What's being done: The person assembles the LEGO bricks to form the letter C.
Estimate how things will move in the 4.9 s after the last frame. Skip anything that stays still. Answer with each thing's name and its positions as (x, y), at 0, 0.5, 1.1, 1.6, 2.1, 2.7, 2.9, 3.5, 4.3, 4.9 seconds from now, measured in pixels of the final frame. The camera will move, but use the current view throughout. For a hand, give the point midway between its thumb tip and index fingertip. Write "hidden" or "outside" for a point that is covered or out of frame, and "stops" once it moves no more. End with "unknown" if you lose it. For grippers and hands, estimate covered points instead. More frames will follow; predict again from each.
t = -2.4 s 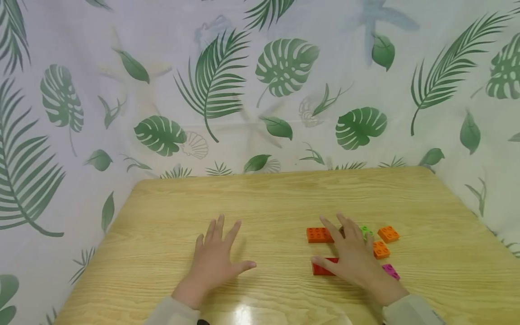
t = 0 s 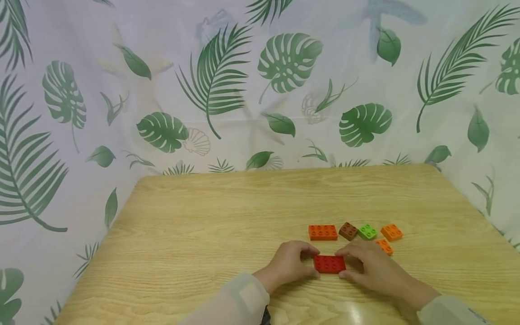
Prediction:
red 2x4 brick: (330, 264) (322, 263) (297, 261) (281, 260) stops
left hand: (323, 255) (317, 254) (293, 252) (280, 251) stops
right hand: (337, 257) (331, 255) (308, 253) (293, 252) (291, 254) (291, 250) (295, 248) (322, 246) (364, 255) (384, 262)

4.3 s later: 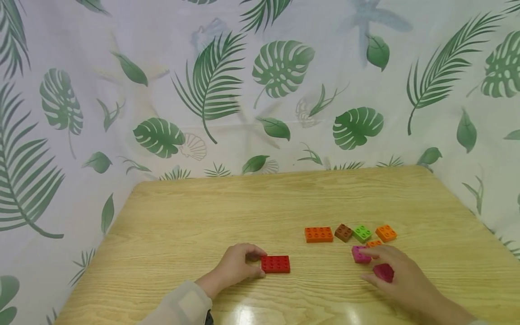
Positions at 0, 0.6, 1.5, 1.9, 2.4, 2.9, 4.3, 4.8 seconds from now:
magenta 2x2 brick: (384, 273) (384, 273) (378, 271) (359, 268) (330, 260) (304, 258) (290, 259) (290, 259)
right hand: (359, 255) (379, 262) (376, 261) (359, 258) (333, 253) (309, 250) (296, 252) (295, 251)

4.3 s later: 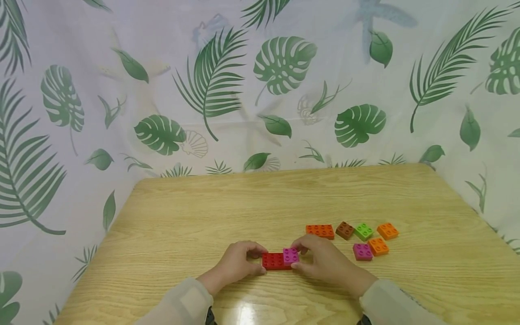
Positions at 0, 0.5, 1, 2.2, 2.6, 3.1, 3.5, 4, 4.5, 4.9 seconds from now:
orange 2x2 brick: (378, 246) (378, 246) (378, 246) (378, 246) (378, 246) (378, 246) (384, 246) (376, 239) (347, 239) (324, 238)
right hand: (297, 250) (297, 249) (309, 245) (370, 241) (373, 239) (377, 239) (382, 241) (375, 236) (351, 237) (329, 235)

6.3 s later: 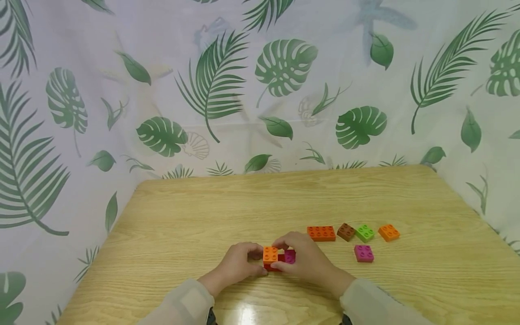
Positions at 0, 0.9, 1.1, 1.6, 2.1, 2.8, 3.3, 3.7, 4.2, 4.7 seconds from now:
right hand: (279, 248) (271, 251) (272, 251) (272, 251) (272, 251) (285, 245) (315, 243) (339, 243) (358, 247) (364, 244)

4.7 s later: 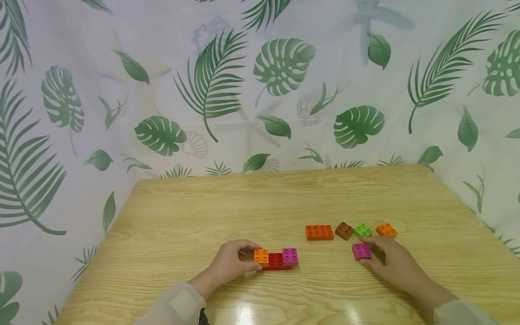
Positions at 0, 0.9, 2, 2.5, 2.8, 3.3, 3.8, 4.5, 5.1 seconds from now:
magenta 2x2 brick: (362, 252) (345, 246) (289, 246) (267, 251) (263, 251) stops
right hand: (359, 243) (344, 242) (293, 241) (274, 245) (270, 245) stops

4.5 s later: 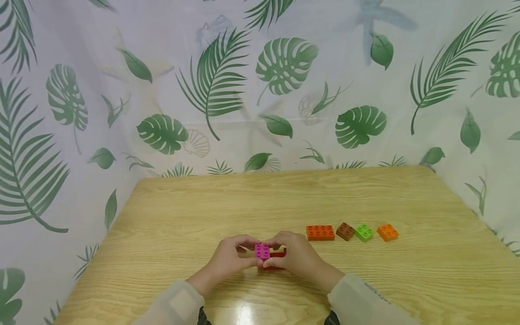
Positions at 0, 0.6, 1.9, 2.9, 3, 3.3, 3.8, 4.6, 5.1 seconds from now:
orange 2x2 brick: (388, 232) (388, 232) (388, 232) (388, 232) (388, 232) (388, 232) (388, 231) (372, 217) (333, 223)
right hand: (270, 246) (270, 245) (332, 230) (376, 218) (378, 218) (382, 220) (382, 226) (369, 214) (335, 220)

